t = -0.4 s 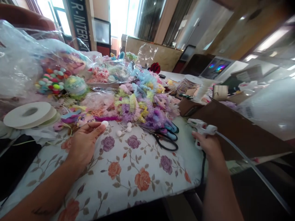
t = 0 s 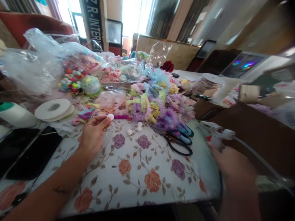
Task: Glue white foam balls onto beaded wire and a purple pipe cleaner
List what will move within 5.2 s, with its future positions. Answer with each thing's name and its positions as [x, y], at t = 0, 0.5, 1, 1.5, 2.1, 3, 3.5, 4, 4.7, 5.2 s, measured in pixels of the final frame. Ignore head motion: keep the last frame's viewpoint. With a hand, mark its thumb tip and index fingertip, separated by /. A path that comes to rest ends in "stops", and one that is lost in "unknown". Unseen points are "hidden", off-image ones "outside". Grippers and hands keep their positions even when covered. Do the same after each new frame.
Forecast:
white foam ball: [111, 117] [104, 114] [110, 117] [122, 126] [125, 128] [127, 130] stops
short beaded wire: hidden hidden [125, 130] [132, 133] [129, 134] [130, 133] hidden hidden hidden hidden
left hand: [111, 116]/[105, 117] [106, 114]/[101, 114] [111, 117]/[106, 117] [123, 127]/[118, 126] [126, 130]/[122, 128] [129, 131]/[125, 130] [129, 131]/[125, 130] [129, 132]/[125, 131] [130, 134]/[128, 130] [129, 134]/[127, 129]
right hand: [208, 141]/[213, 150] [120, 131]/[114, 133] [124, 129]/[124, 132] [134, 133]/[132, 134] [131, 135]/[131, 137] [131, 133]/[132, 137] [131, 133]/[132, 137] [131, 133]/[132, 137] [132, 134]/[132, 138] [132, 133]/[130, 134]

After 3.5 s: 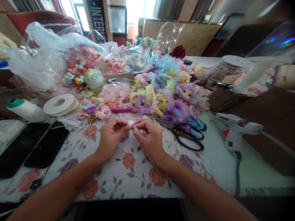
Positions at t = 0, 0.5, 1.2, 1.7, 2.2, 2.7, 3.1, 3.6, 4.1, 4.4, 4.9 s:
short beaded wire: hidden hidden hidden hidden [140, 128] [137, 128] [137, 129] [137, 133] [133, 133] stops
left hand: [133, 125]/[129, 124] [133, 126]/[129, 125] [134, 129]/[132, 124] [133, 128]/[131, 123] [133, 128]/[133, 123] [133, 127]/[131, 122] [132, 127]/[131, 125] [133, 128]/[132, 128] [131, 126]/[131, 124] [132, 127]/[133, 128] [133, 128]/[132, 124]
right hand: [135, 127]/[136, 131] [135, 127]/[136, 131] [136, 128]/[136, 132] [135, 127]/[134, 128] [136, 127]/[135, 129] [135, 129]/[135, 124] [137, 128]/[134, 126] [136, 129]/[133, 131] [136, 127]/[134, 126] [137, 129]/[134, 131] [135, 128]/[134, 128]

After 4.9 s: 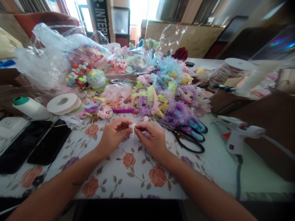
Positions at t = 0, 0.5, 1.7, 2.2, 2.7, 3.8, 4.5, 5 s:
short beaded wire: [133, 134] [131, 133] [130, 132] [130, 130] [129, 131] [130, 128] [128, 127] [127, 126]

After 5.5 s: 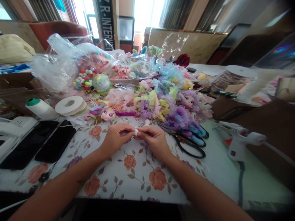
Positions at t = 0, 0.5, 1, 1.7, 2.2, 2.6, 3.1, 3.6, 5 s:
white foam ball: [136, 131] [138, 127] [137, 132] [138, 132] [138, 131] [135, 131] [114, 124] hidden hidden
white foam ball: hidden hidden hidden hidden hidden hidden [137, 129] [131, 133] hidden
left hand: [133, 131]/[135, 131] [133, 129]/[134, 125] [134, 131]/[136, 132] [135, 132]/[137, 132] [136, 130]/[137, 131] [133, 126]/[132, 127] [118, 116]/[119, 116] [127, 131]/[129, 131] [121, 126]/[123, 125]
right hand: [136, 132]/[137, 129] [138, 129]/[138, 125] [137, 132]/[137, 129] [136, 133]/[135, 128] [137, 131]/[136, 129] [140, 127]/[138, 130] [144, 125]/[146, 118] [132, 133]/[132, 126] [136, 115]/[136, 118]

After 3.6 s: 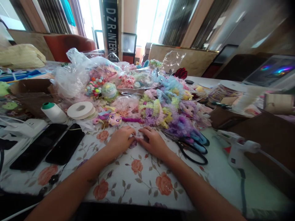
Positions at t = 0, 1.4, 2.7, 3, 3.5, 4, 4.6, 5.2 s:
purple pipe cleaner: [132, 120] [132, 120] [145, 127] [175, 124] [161, 143] [155, 148] [157, 148] [156, 140]
white foam ball: [136, 138] hidden hidden hidden [123, 129] stops
left hand: [133, 136]/[135, 136] [128, 131]/[128, 130] [126, 128]/[131, 121] [132, 130]/[130, 120] [154, 149]/[157, 137] [142, 143]/[137, 150] [141, 157]/[136, 161] [141, 139]/[142, 139]
right hand: [138, 138]/[137, 132] [141, 121]/[142, 124] [158, 135]/[158, 138] [178, 125]/[178, 128] [154, 142]/[155, 146] [165, 151]/[164, 151] [169, 132]/[165, 131] [168, 129]/[171, 137]

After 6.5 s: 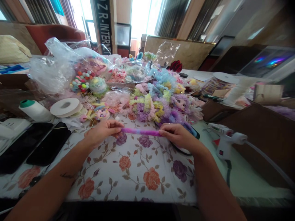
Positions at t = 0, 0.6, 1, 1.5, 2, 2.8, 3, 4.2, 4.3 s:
white hot glue gun: [226, 139] [226, 139] [226, 139] [226, 139] [226, 139] [226, 139] [226, 139] [183, 135] [167, 139]
white foam ball: [116, 124] [116, 124] [116, 124] [124, 129] [134, 135] [131, 139] [131, 137] [126, 125] [126, 126]
purple pipe cleaner: [141, 132] [143, 144] [134, 146] stops
left hand: [123, 129]/[124, 129] [112, 116]/[115, 115] [107, 111]/[108, 110] [119, 123]/[121, 123] [135, 139]/[135, 133] [134, 141]/[136, 137] [135, 140]/[134, 134] [127, 126]/[125, 123] [127, 127]/[125, 123]
right hand: [158, 131]/[161, 137] [160, 125]/[164, 129] [143, 134]/[144, 139] [139, 137]/[136, 139] [137, 138]/[134, 135] [136, 141]/[132, 140] [137, 139]/[134, 131] [170, 144]/[165, 139] [155, 149]/[151, 143]

